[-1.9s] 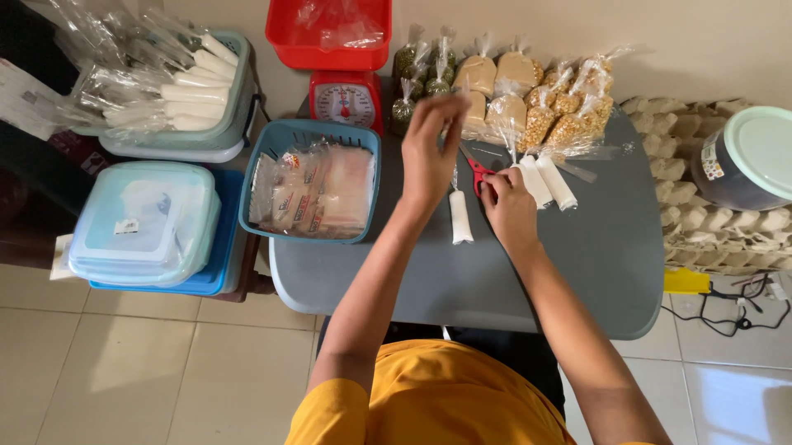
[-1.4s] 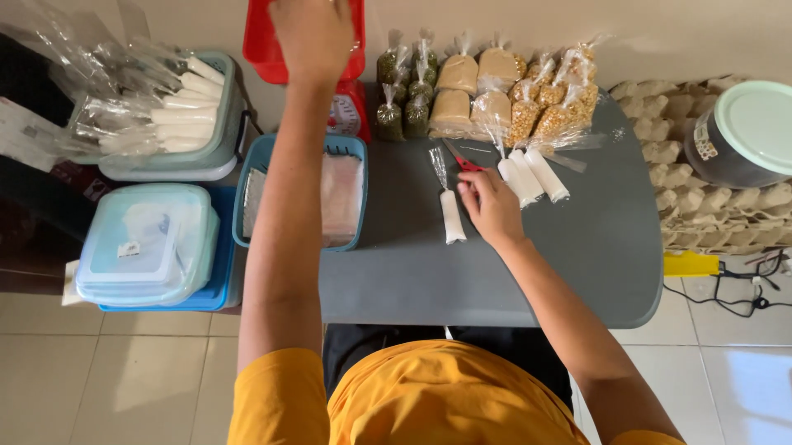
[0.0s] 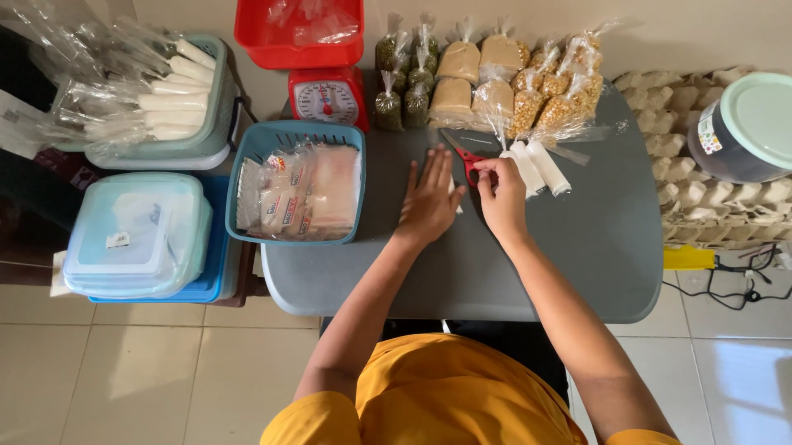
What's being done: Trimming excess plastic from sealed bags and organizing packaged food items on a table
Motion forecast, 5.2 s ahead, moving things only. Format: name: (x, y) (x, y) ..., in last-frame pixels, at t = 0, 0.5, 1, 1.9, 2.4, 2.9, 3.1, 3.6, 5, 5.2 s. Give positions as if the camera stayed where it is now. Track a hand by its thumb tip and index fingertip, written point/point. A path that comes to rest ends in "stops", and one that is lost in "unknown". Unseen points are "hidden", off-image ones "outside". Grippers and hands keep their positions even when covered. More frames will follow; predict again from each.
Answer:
small white powder packet with clear tied end: (453, 198) (454, 189) (454, 180) (454, 172) (446, 171) (453, 167) (455, 165) (319, 107) (189, 62) (193, 58)
left hand: (464, 188)/(449, 152) (465, 191)/(459, 154) (459, 196)/(455, 149) (456, 160)/(458, 142) (443, 155)/(449, 142) (459, 159)/(452, 140) (461, 162)/(451, 146) (320, 99)/(311, 89) (192, 80)/(193, 72) (210, 84)/(209, 75)
right hand: (484, 172)/(476, 165) (473, 175)/(471, 168) (477, 171)/(476, 163) (445, 190)/(458, 167) (456, 182)/(454, 182) (466, 173)/(458, 177) (471, 171)/(459, 175) (453, 188)/(449, 180) (452, 197)/(450, 193) (455, 198)/(451, 193)

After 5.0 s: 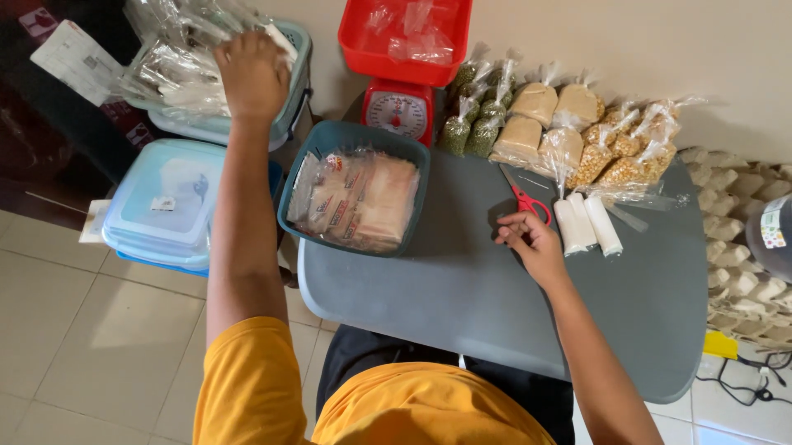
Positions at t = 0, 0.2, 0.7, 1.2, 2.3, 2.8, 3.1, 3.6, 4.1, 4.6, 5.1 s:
small white powder packet with clear tied end: (568, 226) (568, 226) (568, 226) (568, 226) (568, 213) (560, 213) (512, 213) (518, 216) (519, 228) (511, 236) (512, 251)
red-handled scissors: (522, 198) (522, 198) (522, 198) (522, 198) (522, 198) (556, 205) (589, 200) stops
left hand: (279, 62)/(280, 54) (291, 69)/(291, 60) (328, 19)/outside (553, 170)/(566, 135) (522, 199)/(527, 177) (532, 189)/(533, 181) (531, 196)/(527, 188) (529, 194)/(530, 188) (529, 198)/(525, 198) (533, 201)/(532, 204) (547, 194)/(551, 204)
right hand: (504, 229)/(501, 223) (506, 230)/(502, 224) (502, 225)/(502, 219) (557, 209)/(570, 213) (556, 217)/(577, 199) (564, 203)/(578, 185) (523, 215)/(528, 204) (538, 213)/(538, 205) (512, 217)/(525, 201) (524, 214)/(529, 208) (514, 218)/(513, 220)

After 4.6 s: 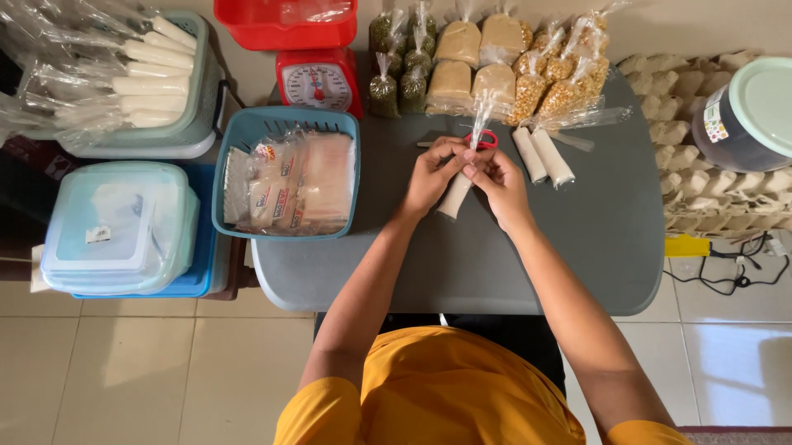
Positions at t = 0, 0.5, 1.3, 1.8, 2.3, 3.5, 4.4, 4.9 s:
small white powder packet with clear tied end: (457, 193) (455, 208) (455, 211) (451, 205) (459, 169) (456, 166) (460, 164) (434, 165)
left hand: (470, 152)/(471, 155) (475, 142)/(482, 152) (463, 142)/(472, 143) (453, 138)/(467, 136) (431, 128)/(449, 114) (455, 136)/(471, 136) (463, 139)/(472, 132) (420, 127)/(406, 106)
right hand: (466, 167)/(470, 159) (456, 173)/(455, 175) (448, 175)/(445, 178) (442, 181)/(443, 179) (449, 174)/(448, 172) (454, 171)/(445, 183) (452, 183)/(462, 166) (430, 195)/(427, 161)

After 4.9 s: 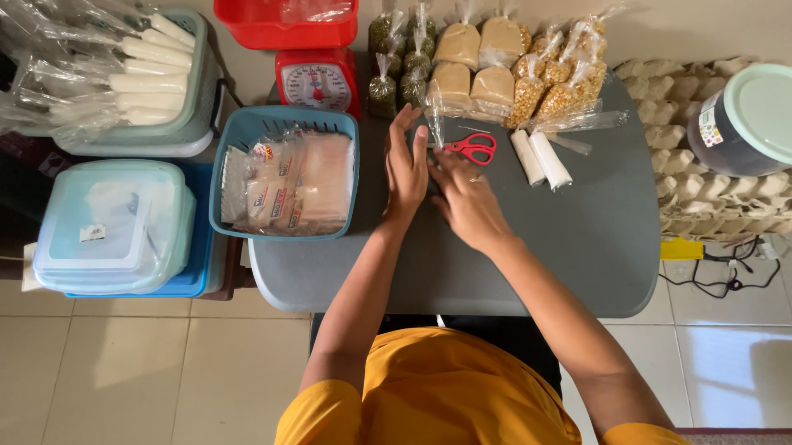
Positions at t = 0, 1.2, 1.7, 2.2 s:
small white powder packet with clear tied end: (436, 167) (460, 179) (454, 186) (440, 159)
left hand: (421, 128)/(408, 107) (461, 162)/(450, 151) (451, 160)/(458, 140) (478, 182)/(477, 142)
right hand: (430, 197)/(428, 162) (446, 190)/(466, 170) (481, 176)/(472, 167) (493, 161)/(485, 154)

